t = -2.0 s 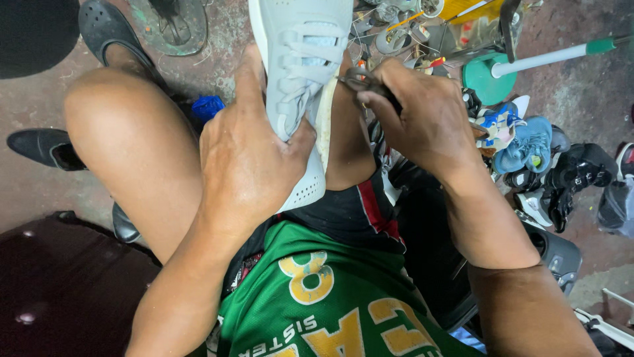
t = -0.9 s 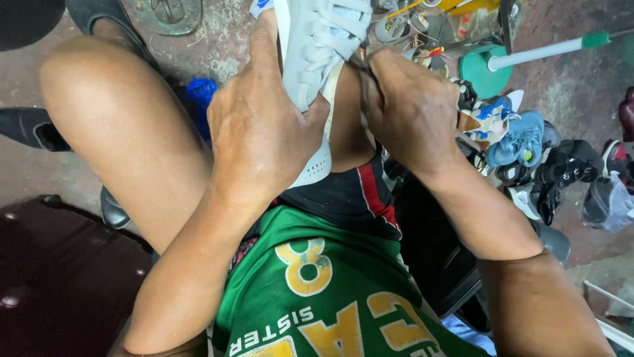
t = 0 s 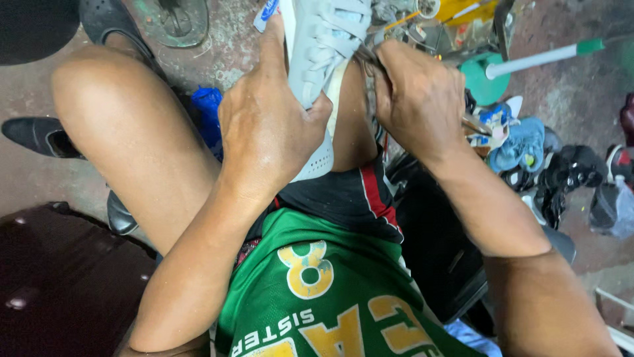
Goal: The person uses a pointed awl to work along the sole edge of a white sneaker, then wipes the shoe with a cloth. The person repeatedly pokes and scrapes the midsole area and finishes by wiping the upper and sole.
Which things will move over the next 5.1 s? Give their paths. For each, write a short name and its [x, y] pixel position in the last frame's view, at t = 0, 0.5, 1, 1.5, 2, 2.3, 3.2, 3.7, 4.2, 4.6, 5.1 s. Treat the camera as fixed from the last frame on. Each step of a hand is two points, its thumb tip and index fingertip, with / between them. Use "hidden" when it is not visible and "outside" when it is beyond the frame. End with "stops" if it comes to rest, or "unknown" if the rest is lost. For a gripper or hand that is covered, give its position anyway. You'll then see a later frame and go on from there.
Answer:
pale grey-white perforated sneaker: [321, 55] [320, 57] [315, 53] [317, 50] [278, 38] [250, 36] [243, 25] [273, 42] [243, 75] [234, 87] [250, 89]
metal plier-like hand tool: [369, 65] [368, 76] [355, 79] [358, 70] [406, 52] hidden hidden hidden hidden hidden hidden
left hand: [320, 98]/[267, 9] [316, 93]/[271, 10] [312, 90]/[274, 15] [313, 92]/[276, 18] [282, 82]/[267, 61] [259, 79]/[248, 60] [258, 60]/[248, 58] [291, 111]/[276, 85] [248, 46]/outside [226, 36]/[163, 0] [282, 85]/outside
right hand: [368, 72]/[378, 77] [370, 74]/[380, 78] [366, 78]/[373, 77] [364, 78]/[372, 77] [398, 59]/[401, 53] [373, 80]/[371, 78] [416, 14]/[406, 14] [310, 35]/outside [289, 83]/[280, 42] [282, 88]/[267, 42] [292, 73]/[274, 37]

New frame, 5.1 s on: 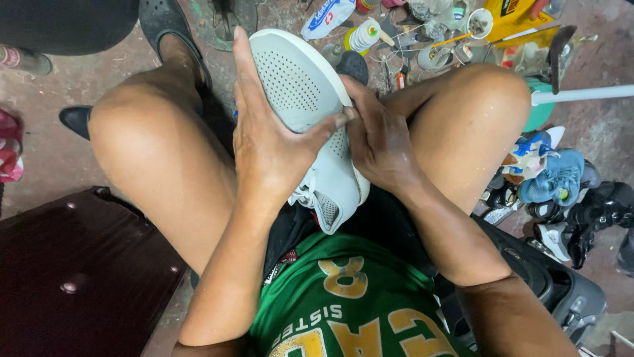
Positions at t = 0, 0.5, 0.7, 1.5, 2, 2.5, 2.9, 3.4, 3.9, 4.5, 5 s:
pale grey-white perforated sneaker: [312, 127] [319, 146] [318, 148] [316, 159] [316, 163] [314, 170] [319, 175] [319, 172] [326, 152] [323, 145] [320, 178]
left hand: [342, 124]/[227, 36] [332, 130]/[248, 38] [327, 131]/[249, 40] [321, 138]/[255, 49] [320, 144]/[262, 56] [321, 152]/[262, 66] [320, 156]/[264, 79] [314, 154]/[272, 78] [314, 136]/[262, 95] [316, 188]/[287, 137] [321, 151]/[312, 90]
right hand: [352, 111]/[341, 78] [348, 117]/[344, 92] [346, 117]/[342, 94] [333, 127]/[338, 100] [340, 127]/[340, 110] [329, 140]/[336, 107] [336, 139]/[339, 113] [343, 139]/[342, 112] [359, 112]/[366, 84] [362, 110]/[369, 79] [342, 138]/[334, 109]

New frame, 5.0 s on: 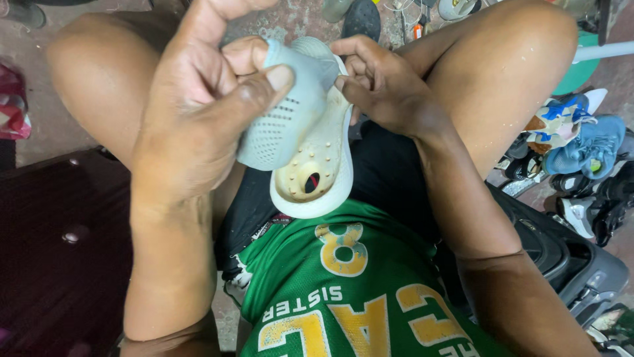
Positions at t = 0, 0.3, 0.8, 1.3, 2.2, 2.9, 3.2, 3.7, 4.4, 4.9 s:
pale grey-white perforated sneaker: [307, 124] [331, 100] [365, 19] [363, 47] [351, 67] [361, 68] [361, 71] [363, 71] [363, 82] [353, 97]
left hand: [292, 77]/outside [318, 68]/outside outside [369, 57]/outside [347, 59]/outside [351, 45]/outside [356, 53]/outside [353, 58]/outside [362, 80]/outside [349, 98]/[277, 14]
right hand: [338, 85]/[330, 51] [365, 47]/[353, 8] [355, 105]/outside [413, 41]/[378, 38] [379, 26]/[365, 8] [422, 38]/[384, 17] [420, 36]/[380, 19] [417, 43]/[375, 21] [410, 23]/[359, 14] [382, 22]/[333, 31]

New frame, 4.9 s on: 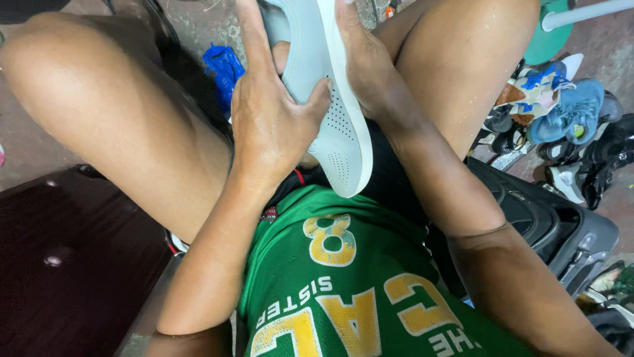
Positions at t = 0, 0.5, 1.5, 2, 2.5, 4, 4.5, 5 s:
pale grey-white perforated sneaker: [327, 84] [280, 45] [213, 13] [193, 70] [200, 75] [210, 53] [294, 46] [247, 40]
left hand: [323, 86]/[233, 3] [260, 13]/outside [246, 41]/outside [340, 129]/[325, 21] [323, 111]/[347, 51] [299, 118]/[289, 13] [300, 68]/[240, 25] [261, 32]/[216, 9]
right hand: [348, 4]/[300, 18] [319, 80]/[286, 24] [336, 52]/[311, 15] [336, 62]/[312, 40] outside/[303, 41] outside/[312, 28] outside [480, 47]/[468, 45]

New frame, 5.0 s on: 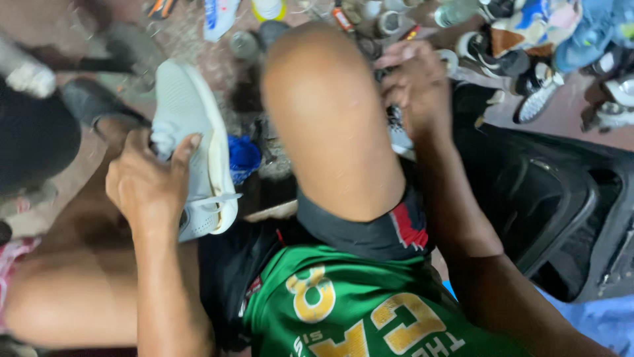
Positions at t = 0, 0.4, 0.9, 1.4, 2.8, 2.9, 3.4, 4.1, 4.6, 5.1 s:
pale grey-white perforated sneaker: [193, 149] [206, 107] [211, 73] [182, 63] outside stops
small whitish cloth: hidden hidden hidden hidden [281, 47] [284, 47] [289, 51] [284, 58] [282, 58] [289, 60]
left hand: [198, 142]/[155, 144] [211, 138]/[176, 136] [226, 111]/[194, 118] [220, 98]/[191, 109] [278, 27]/[277, 29] [283, 32]/[279, 31] [280, 38]/[285, 40] [275, 45]/[273, 42] [287, 59]/[278, 43] [286, 53]/[286, 47]
right hand: [412, 53]/[400, 54] [370, 80]/[367, 86] [338, 95]/[340, 90] [332, 88]/[343, 87] [332, 63]/[335, 53] [335, 60]/[335, 39] [295, 57]/[292, 46] [289, 61]/[291, 58] [281, 54]/[281, 54] [285, 51]/[285, 50]

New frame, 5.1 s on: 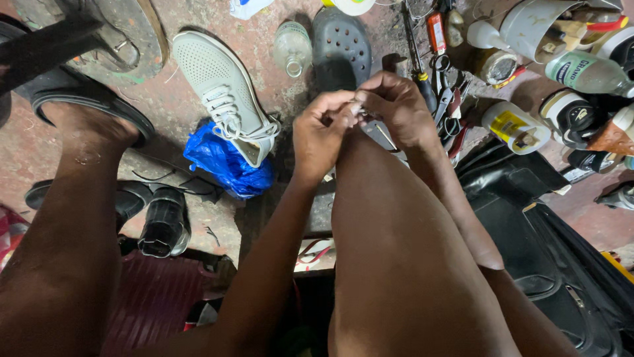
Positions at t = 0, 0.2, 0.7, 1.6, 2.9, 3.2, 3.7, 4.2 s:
pale grey-white perforated sneaker: [225, 97] [225, 97] [225, 97] [225, 97] [225, 97] [225, 97] [230, 152] hidden
small whitish cloth: [357, 107] [345, 103] [344, 81] [294, 66] [332, 70] [355, 77] [403, 110] outside
small clear open bottle: [293, 48] [293, 48] [293, 48] [284, 118] [280, 43] stops
left hand: [357, 99]/[358, 86] [347, 88]/[349, 89] [296, 78]/[262, 49] [302, 135]/[283, 97] [308, 56]/outside [247, 66]/[172, 34] [235, 97]/[148, 74] [201, 348]/outside
right hand: [354, 90]/[354, 88] [348, 106]/[348, 98] [335, 84]/[338, 79] [289, 60]/[289, 57] [338, 70]/[334, 67] [361, 76]/[357, 73] [411, 112]/[407, 112] outside

